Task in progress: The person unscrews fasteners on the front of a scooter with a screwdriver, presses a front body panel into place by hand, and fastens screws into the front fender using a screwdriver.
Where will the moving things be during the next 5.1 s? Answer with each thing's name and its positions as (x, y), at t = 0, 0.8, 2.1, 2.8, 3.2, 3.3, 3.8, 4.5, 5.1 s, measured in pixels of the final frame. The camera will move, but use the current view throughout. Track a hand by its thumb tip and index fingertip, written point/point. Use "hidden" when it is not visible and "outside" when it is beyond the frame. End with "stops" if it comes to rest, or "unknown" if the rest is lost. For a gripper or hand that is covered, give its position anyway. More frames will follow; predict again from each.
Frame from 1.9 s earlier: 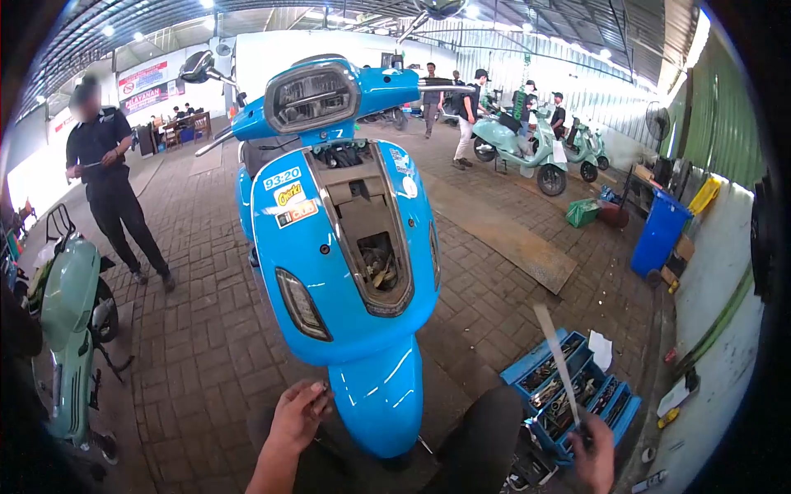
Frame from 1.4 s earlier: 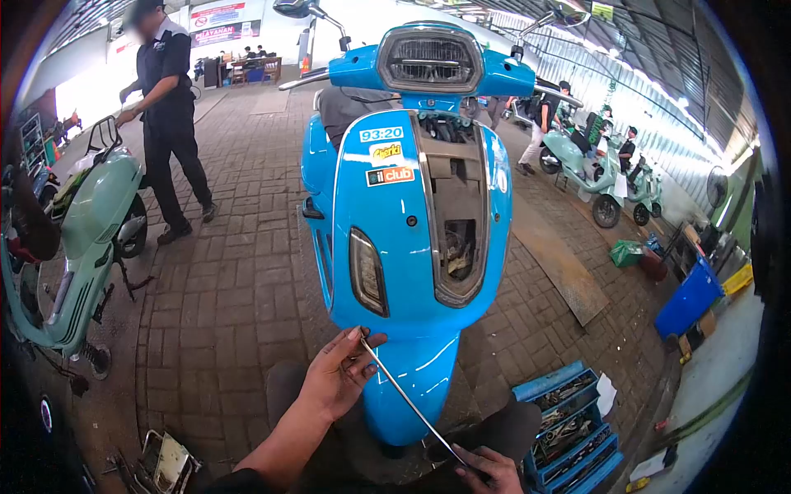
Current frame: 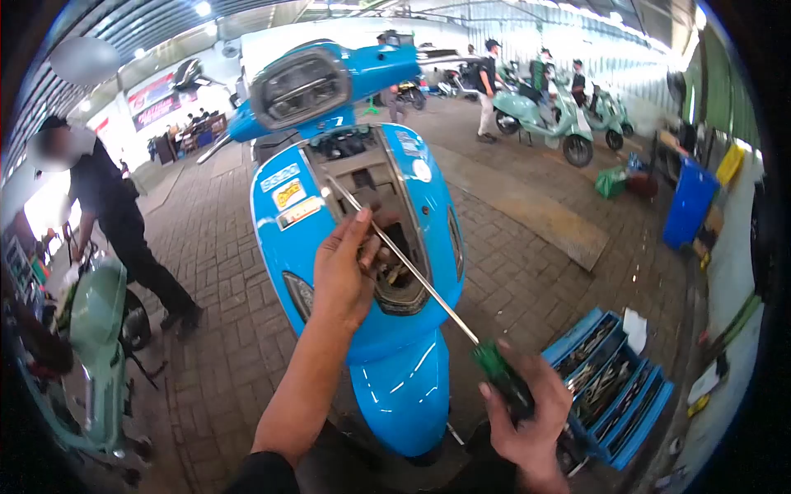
long screwdriver with green and black handle: (445, 306) (410, 238) (396, 231) (375, 231) (391, 221) (397, 224) (397, 223) (394, 222) (373, 222)
left hand: (365, 213)/(384, 211) (356, 184)/(367, 181) (339, 178)/(364, 181) (355, 220)/(368, 232) (298, 139)/(293, 143) (301, 142)/(293, 141) (300, 145)/(289, 142) (302, 146)/(290, 142) (292, 152)/(291, 141)
right hand: (489, 388)/(507, 350) (445, 286)/(449, 237) (438, 301)/(456, 262) (434, 288)/(468, 250) (450, 286)/(483, 258) (454, 289)/(485, 258) (462, 283)/(483, 254) (455, 278)/(479, 254) (436, 284)/(461, 255)

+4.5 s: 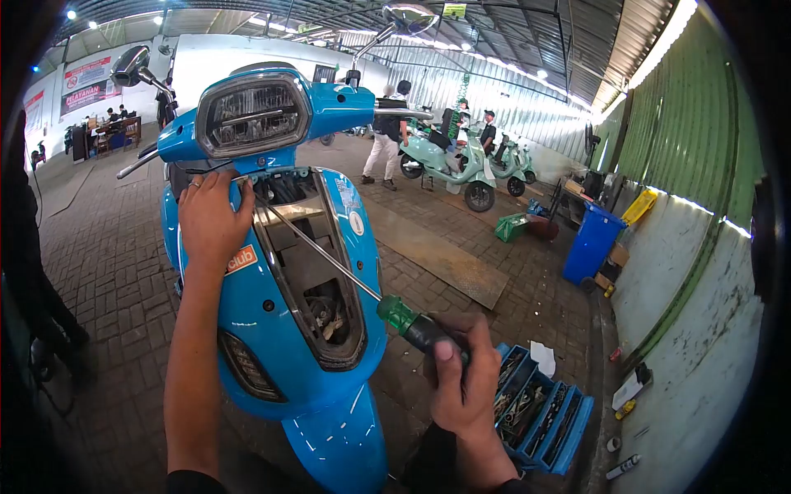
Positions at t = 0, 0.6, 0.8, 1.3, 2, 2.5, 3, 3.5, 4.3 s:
long screwdriver with green and black handle: (368, 291) (358, 295) (362, 299) (385, 292) (381, 288) (366, 301) (358, 304) (367, 277) (340, 260)
left hand: (246, 184)/(231, 176) (235, 189)/(232, 174) (237, 190)/(234, 173) (238, 192)/(234, 175) (240, 191)/(235, 173) (260, 181)/(255, 168) (259, 182)/(262, 166) (256, 181)/(262, 166) (254, 181)/(252, 171)
right hand: (438, 347)/(452, 321) (434, 357)/(448, 327) (424, 360)/(445, 323) (415, 362)/(437, 321) (417, 351)/(442, 315) (394, 367)/(413, 316) (389, 372)/(406, 321) (418, 330)/(417, 283) (390, 317)/(369, 271)

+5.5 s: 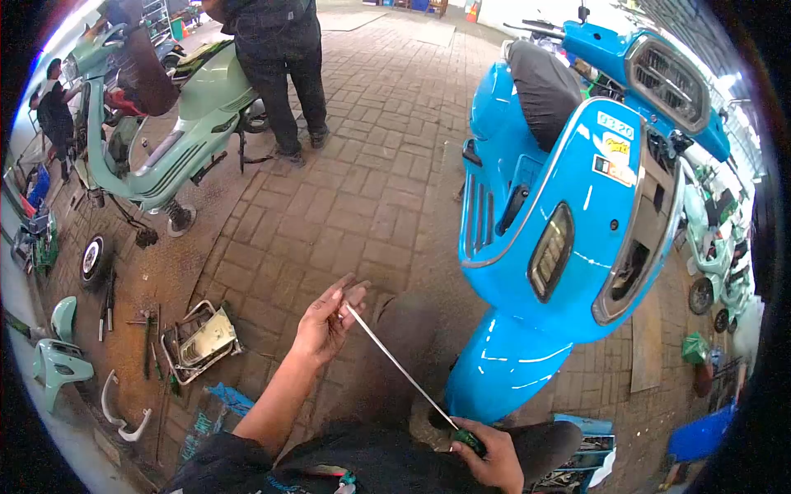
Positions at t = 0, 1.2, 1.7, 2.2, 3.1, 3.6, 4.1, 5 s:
long screwdriver with green and black handle: (418, 388) (459, 415) (501, 371) (572, 367) (692, 339) (699, 295) (708, 288) (707, 292)
left hand: (336, 291)/(348, 280) (416, 315)/(421, 296) (521, 352)/(531, 329) unknown
right hand: (458, 447)/(459, 423) (487, 468)/(480, 451) (500, 449)/(506, 430) unknown

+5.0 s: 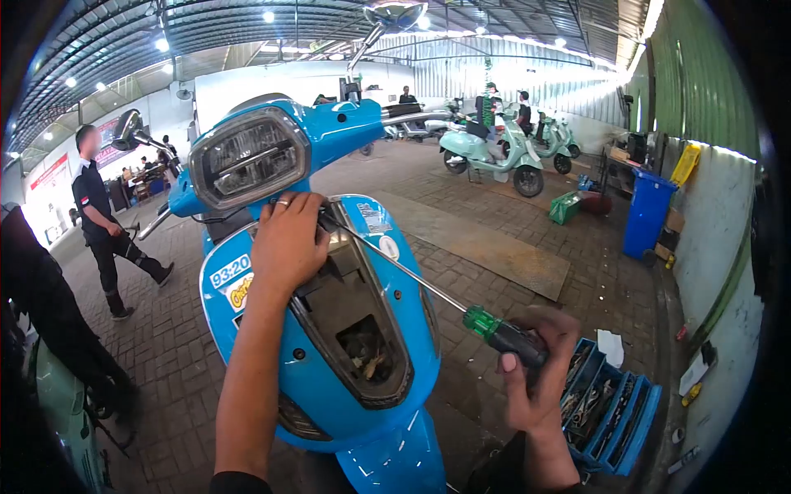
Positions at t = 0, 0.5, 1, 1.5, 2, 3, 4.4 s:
long screwdriver with green and black handle: (445, 298) (446, 297) (445, 297) (446, 295) (460, 284) (440, 283) (440, 266)
left hand: (319, 232)/(319, 201) (322, 233)/(321, 212) (324, 235)/(321, 217) (327, 235)/(314, 223) (334, 240)/(314, 229) (330, 240)/(313, 220) (328, 235)/(319, 200)
right hand: (518, 344)/(525, 322) (517, 341)/(523, 332) (520, 342)/(524, 327) (518, 346)/(533, 320) (541, 336)/(550, 309) (505, 339)/(518, 320) (499, 315)/(501, 295)

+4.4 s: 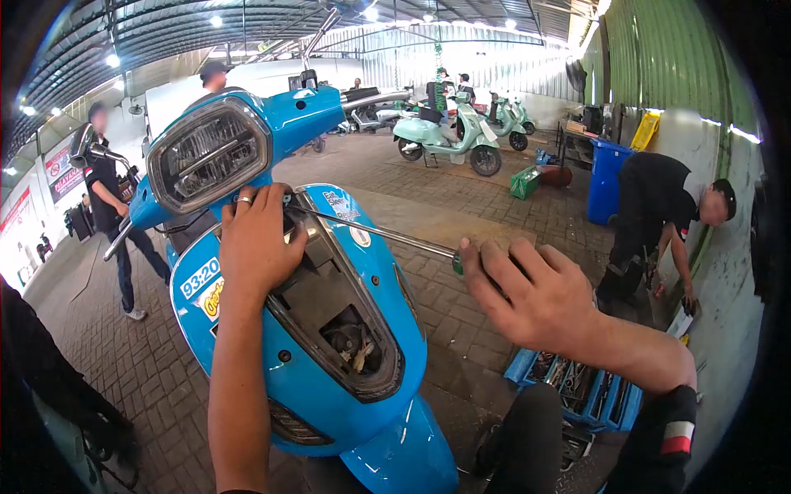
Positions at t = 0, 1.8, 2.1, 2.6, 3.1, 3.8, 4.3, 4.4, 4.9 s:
long screwdriver with green and black handle: (418, 243) outside outside hidden hidden hidden hidden hidden hidden
blue scooter cover panel with stickers: hidden (607, 493) (611, 488) (611, 460) (530, 296) (325, 284) (320, 287) stops
left hand: (297, 226)/(283, 191) (400, 334)/(382, 306) (391, 359)/(383, 337) (372, 415)/(381, 391) (233, 320)/(212, 276) (243, 259)/(206, 229) unknown
right hand: (487, 282)/(487, 262) outside outside (594, 469)/(588, 471) (509, 394)/(535, 340) (355, 368)/(393, 299) (346, 375)/(387, 303) (341, 375)/(382, 303) (340, 369)/(382, 298)

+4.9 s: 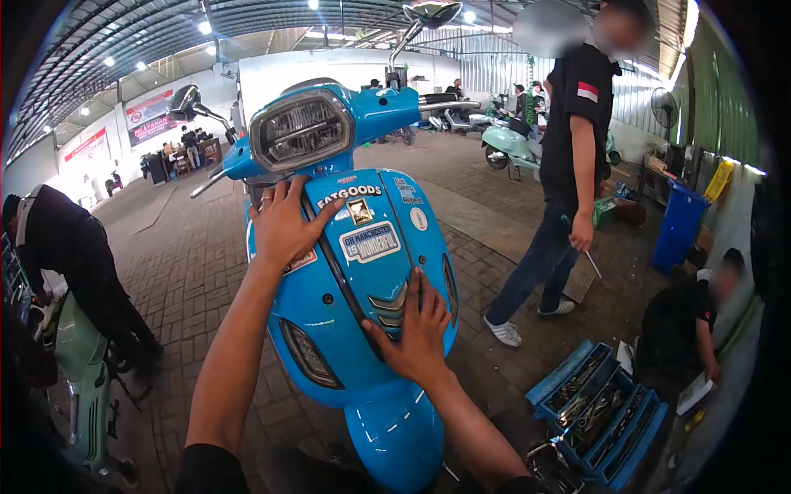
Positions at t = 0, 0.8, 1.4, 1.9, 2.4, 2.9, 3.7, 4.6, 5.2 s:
left hand: (342, 205)/(306, 178) (338, 206)/(300, 181) (338, 204)/(299, 179) (336, 204)/(297, 175) (332, 203)/(298, 174) (320, 196)/(300, 177) (316, 194)/(299, 178) (329, 201)/(297, 171) (336, 207)/(292, 177)
right hand: (370, 322)/(422, 272) (388, 197)/(410, 157) (368, 300)/(399, 252) (381, 317)/(426, 275) (362, 271)/(403, 204) (334, 228)/(361, 184) (376, 297)/(411, 250) (455, 284)/(462, 257) (435, 285)/(458, 246)

